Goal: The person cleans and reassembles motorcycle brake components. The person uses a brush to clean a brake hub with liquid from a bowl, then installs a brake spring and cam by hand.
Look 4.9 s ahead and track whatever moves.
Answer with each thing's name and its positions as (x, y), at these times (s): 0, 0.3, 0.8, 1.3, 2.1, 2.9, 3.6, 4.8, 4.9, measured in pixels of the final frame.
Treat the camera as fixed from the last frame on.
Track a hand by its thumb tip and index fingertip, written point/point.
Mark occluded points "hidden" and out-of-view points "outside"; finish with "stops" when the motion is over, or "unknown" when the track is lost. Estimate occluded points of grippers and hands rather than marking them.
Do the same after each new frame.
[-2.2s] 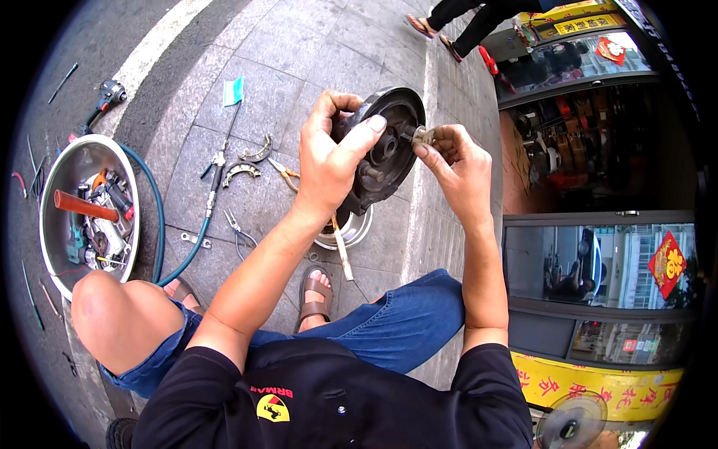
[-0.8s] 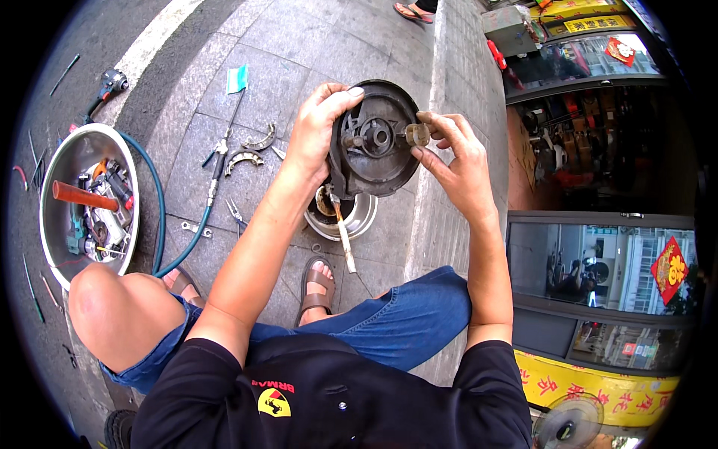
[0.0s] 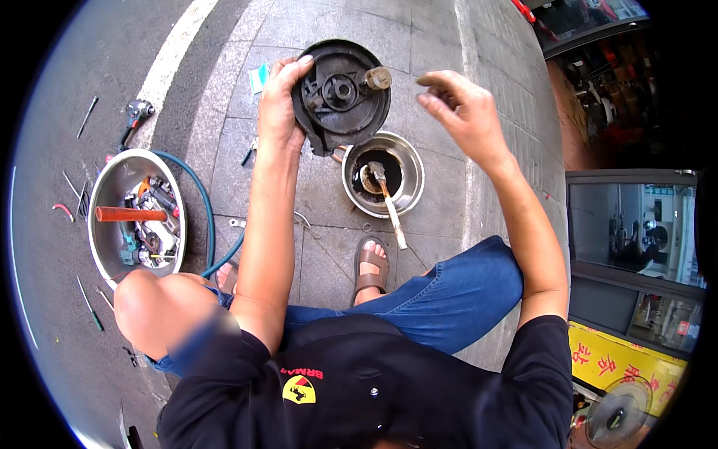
round black brake backing plate: (341, 93) (361, 106) (340, 110) (322, 155) (334, 152) (375, 137) (385, 137) (391, 119) (396, 121)
metal brake cam with spring: (376, 79) (393, 92) (367, 95) (345, 144) (353, 138) (400, 133) (409, 135) (415, 109) (417, 113)
brush with long white handle: (390, 207) (390, 207) (390, 207) (387, 206) (421, 163) (488, 144) (480, 145) (483, 171) (487, 175)
left hand: (308, 60)/(307, 59) (335, 75)/(328, 74) (314, 85)/(302, 83) (312, 127)/(301, 127) (342, 130)/(320, 120) (386, 144)/(371, 118) (393, 144)/(381, 121) (366, 75)/(370, 89) (369, 77)/(374, 92)
right hand: (423, 98)/(425, 81) (395, 104)/(396, 82) (416, 124)/(412, 108) (395, 220)/(384, 216) (411, 164)/(417, 160) (470, 141)/(480, 132) (453, 144)/(463, 137) (464, 164)/(479, 153) (474, 170)/(488, 161)

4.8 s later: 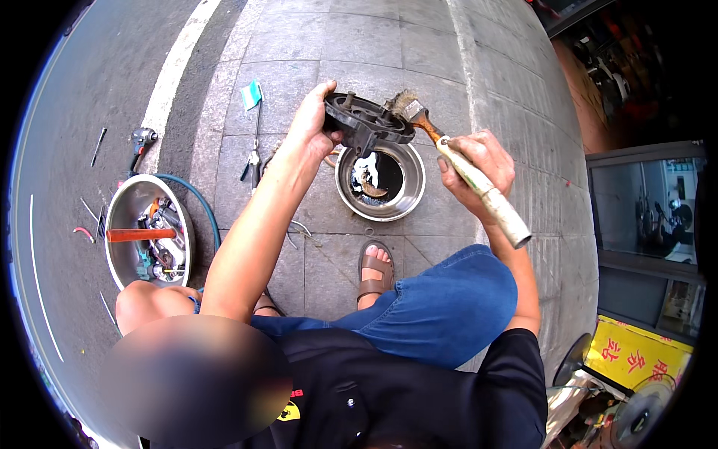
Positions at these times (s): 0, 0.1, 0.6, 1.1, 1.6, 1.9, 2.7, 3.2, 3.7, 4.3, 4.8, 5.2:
round black brake backing plate: (368, 120) (374, 121) (385, 124) (385, 129) (367, 140) (369, 142) (380, 133) (342, 135) (321, 144) (330, 144) (274, 135) (229, 173)
metal brake cam with spring: (392, 107) (395, 110) (407, 114) (404, 108) (385, 111) (387, 109) (401, 102) (379, 134) (360, 155) (369, 152) (297, 118) (256, 162)
brush with long white handle: (460, 163) (467, 167) (490, 171) (504, 148) (515, 136) (495, 135) (478, 143) (538, 97) (500, 110) (458, 75) (416, 179) (405, 168)
left hand: (335, 80)/(342, 93) (340, 82)/(347, 95) (349, 91)/(360, 103) (346, 103)/(362, 108) (332, 120)/(363, 118) (339, 119)/(373, 117) (339, 114)/(372, 111) (298, 111)/(318, 91) (275, 129)/(296, 104) (297, 124)/(317, 103) (241, 116)/(255, 113) (202, 143)/(213, 146)
right hand: (441, 158)/(454, 143) (457, 163)/(466, 151) (475, 168)/(490, 155) (479, 140)/(496, 132) (514, 136)/(524, 132) (478, 133)/(499, 119) (458, 135)/(472, 120) (575, 95)/(563, 76) (538, 82)/(524, 76) (460, 45)/(464, 59) (413, 183)/(416, 169) (423, 229)/(416, 213)

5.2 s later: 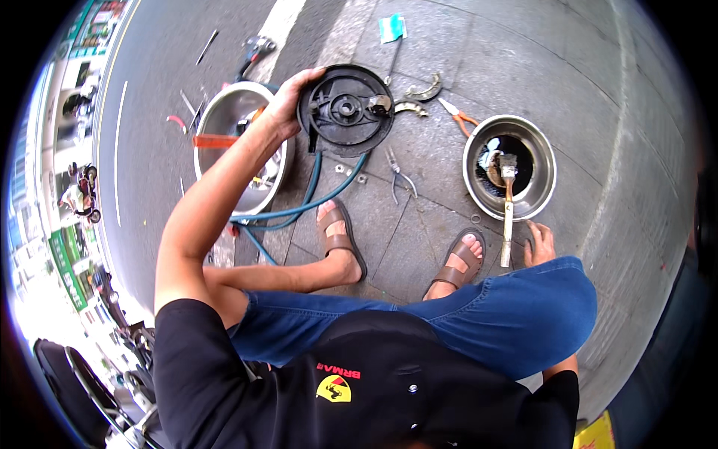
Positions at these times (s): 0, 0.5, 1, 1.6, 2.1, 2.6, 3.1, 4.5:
round black brake backing plate: (346, 109) (334, 133) (367, 182) (372, 195) stops
metal brake cam with spring: (379, 106) (359, 126) (381, 199) (381, 214) (380, 213) (384, 213) (378, 213) (377, 210)
left hand: (319, 70)/(333, 76) (307, 98)/(321, 105) (376, 151)/(381, 156) (391, 171)/(393, 175) (367, 156)/(362, 144) (351, 174)/(354, 166) (346, 178)/(350, 174) (345, 179)/(350, 179)
right hand: (526, 240)/(527, 221) (475, 154)/(464, 137) (471, 214)/(471, 204) (398, 197)/(401, 204) (399, 199)/(398, 211) (403, 202)/(412, 212) (381, 223)/(394, 210) (391, 213)/(399, 198)

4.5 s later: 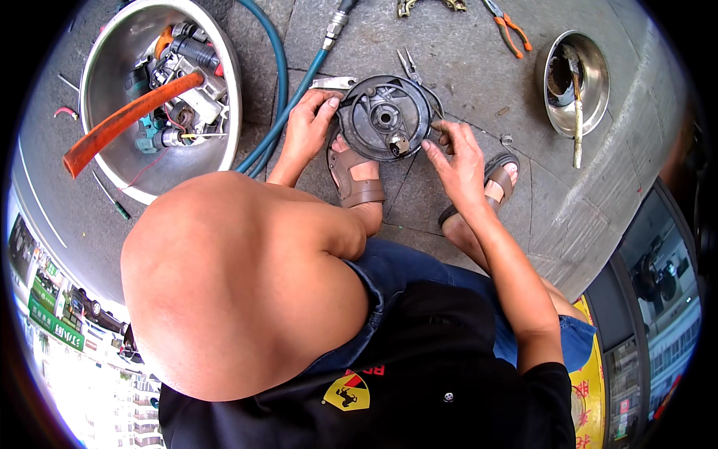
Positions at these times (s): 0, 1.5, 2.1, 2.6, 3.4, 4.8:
round black brake backing plate: (385, 118) (386, 117) (385, 118) (385, 117) (371, 111) (382, 95)
metal brake cam with spring: (398, 144) (402, 145) (399, 145) (399, 144) (379, 138) (383, 106)
left hand: (335, 100)/(338, 95) (337, 101)/(339, 97) (335, 101)/(338, 97) (335, 101)/(338, 97) (324, 98)/(327, 96) (369, 119)/(380, 93)
right hand: (424, 150)/(434, 129) (406, 159)/(411, 134) (402, 157)/(411, 139) (403, 159)/(414, 138) (438, 125)/(445, 117) (403, 112)/(408, 114)

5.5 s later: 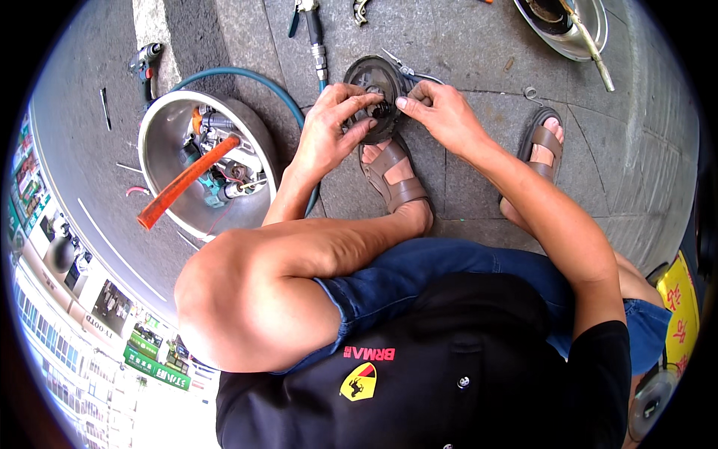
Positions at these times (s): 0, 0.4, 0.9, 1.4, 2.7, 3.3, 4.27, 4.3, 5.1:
round black brake backing plate: (374, 98) (372, 98) (375, 100) (393, 112) stops
metal brake cam with spring: (378, 109) (376, 109) (380, 111) (416, 131) (422, 130) (422, 130) (424, 130) (424, 130) (414, 129)
left hand: (369, 125)/(374, 96) (364, 127)/(375, 97) (372, 124)/(365, 99) (356, 128)/(351, 116) (359, 124)/(353, 113) (356, 123)/(350, 110) (353, 123)/(347, 112) stops
right hand: (398, 102)/(412, 103) (397, 105)/(412, 105) (407, 109)/(419, 111) (434, 131)/(439, 138) (432, 141)/(432, 120) (433, 140)/(419, 122) (435, 140)/(421, 118) (435, 140)/(421, 118) (424, 143)/(417, 117)

